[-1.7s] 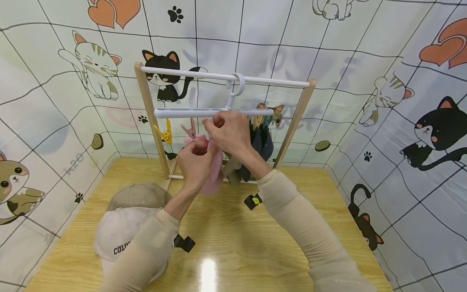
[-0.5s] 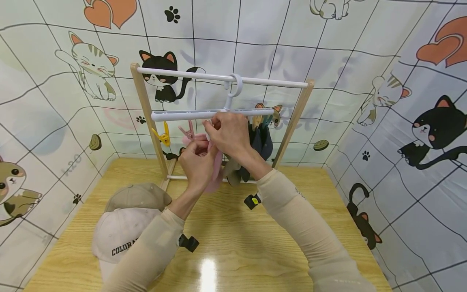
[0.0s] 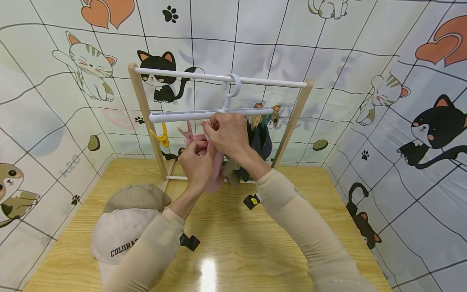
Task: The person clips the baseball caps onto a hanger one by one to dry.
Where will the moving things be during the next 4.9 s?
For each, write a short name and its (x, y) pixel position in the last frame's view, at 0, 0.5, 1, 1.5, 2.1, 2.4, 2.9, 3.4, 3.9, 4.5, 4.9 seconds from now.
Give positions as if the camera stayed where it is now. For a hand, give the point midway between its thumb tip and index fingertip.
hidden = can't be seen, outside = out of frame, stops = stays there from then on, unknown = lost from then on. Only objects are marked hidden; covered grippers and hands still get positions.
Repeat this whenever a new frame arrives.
pink baseball cap: (217, 166) (217, 167) (218, 166) (219, 166) (216, 166) (215, 166) (209, 174) (199, 154) (196, 154) stops
left hand: (215, 143) (214, 143) (214, 143) (213, 142) (212, 141) (213, 140) (212, 138) (208, 142) (206, 147) (191, 162) (175, 171)
right hand: (209, 126) (209, 127) (210, 127) (210, 128) (210, 129) (208, 127) (207, 124) (207, 126) (208, 127) (212, 133) (212, 136)

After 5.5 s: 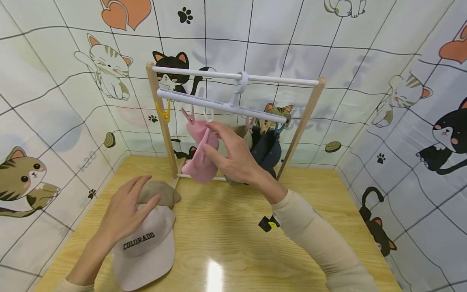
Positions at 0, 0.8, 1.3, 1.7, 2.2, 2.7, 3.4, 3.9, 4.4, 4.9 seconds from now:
pink baseball cap: (201, 154) (197, 161) (197, 163) (197, 165) (216, 174) stops
off-white Colorado cap: (144, 244) (144, 244) (141, 243) (141, 243) (146, 242) (151, 242) (153, 237) (159, 237) (164, 238) (176, 203)
left hand: (158, 186) (148, 201) (146, 207) (136, 210) (140, 211) (150, 212) (153, 209) (160, 208) (165, 211) (178, 190)
right hand: (207, 135) (194, 127) (191, 122) (191, 119) (188, 114) (183, 113) (180, 110) (181, 114) (186, 119) (189, 126)

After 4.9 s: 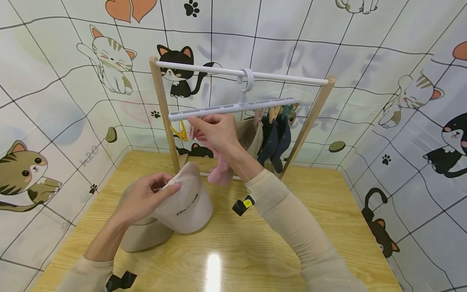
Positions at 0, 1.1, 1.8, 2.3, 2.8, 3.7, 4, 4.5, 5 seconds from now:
off-white Colorado cap: (182, 203) (196, 187) (202, 190) (205, 192) (205, 192) (204, 190) (204, 191) (205, 191) (206, 188)
left hand: (181, 187) (201, 157) (205, 157) (206, 157) (207, 156) (204, 152) (204, 153) (208, 150) (210, 150)
right hand: (194, 122) (193, 131) (197, 135) (198, 135) stops

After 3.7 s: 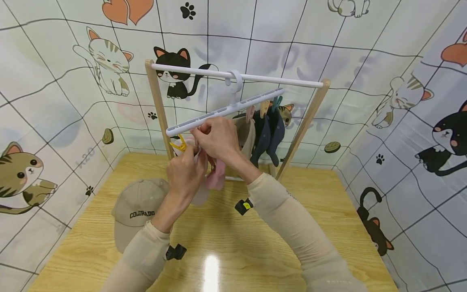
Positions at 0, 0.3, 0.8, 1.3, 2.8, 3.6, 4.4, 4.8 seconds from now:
off-white Colorado cap: (201, 191) (201, 192) (202, 192) (202, 188) (196, 174) (190, 160) (188, 164) (183, 174)
left hand: (201, 153) (200, 153) (204, 151) (206, 151) (200, 150) (197, 147) (178, 152) (163, 158)

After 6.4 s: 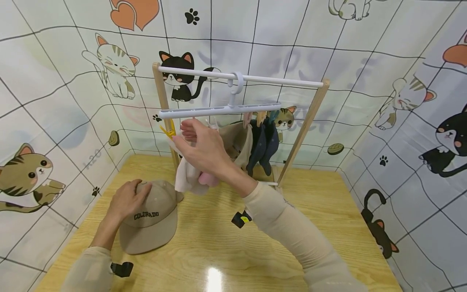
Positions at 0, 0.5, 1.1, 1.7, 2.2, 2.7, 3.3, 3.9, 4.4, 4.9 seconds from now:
khaki Colorado cap: (150, 217) (149, 221) (150, 223) (155, 226) (156, 227) (157, 228) (156, 228) (161, 218) (169, 207) (172, 201)
left hand: (148, 182) (146, 191) (153, 189) (161, 195) (162, 195) (163, 196) (165, 197) (169, 191) (172, 182) (176, 174)
right hand: (180, 130) (174, 128) (166, 128) (162, 125) (159, 125) (159, 122) (163, 127) (165, 133) (168, 137) (168, 137)

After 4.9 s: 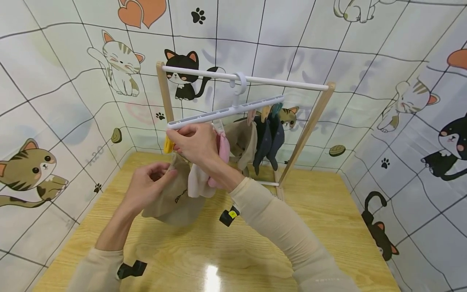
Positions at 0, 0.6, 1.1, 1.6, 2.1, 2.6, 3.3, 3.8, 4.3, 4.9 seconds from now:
left hand: (179, 172) (184, 167) (185, 165) (186, 167) (187, 166) (185, 164) (186, 162) stops
right hand: (172, 135) (173, 136) (174, 137) (176, 138) (178, 140) (182, 142) (185, 143) (187, 142) (185, 146) (186, 147)

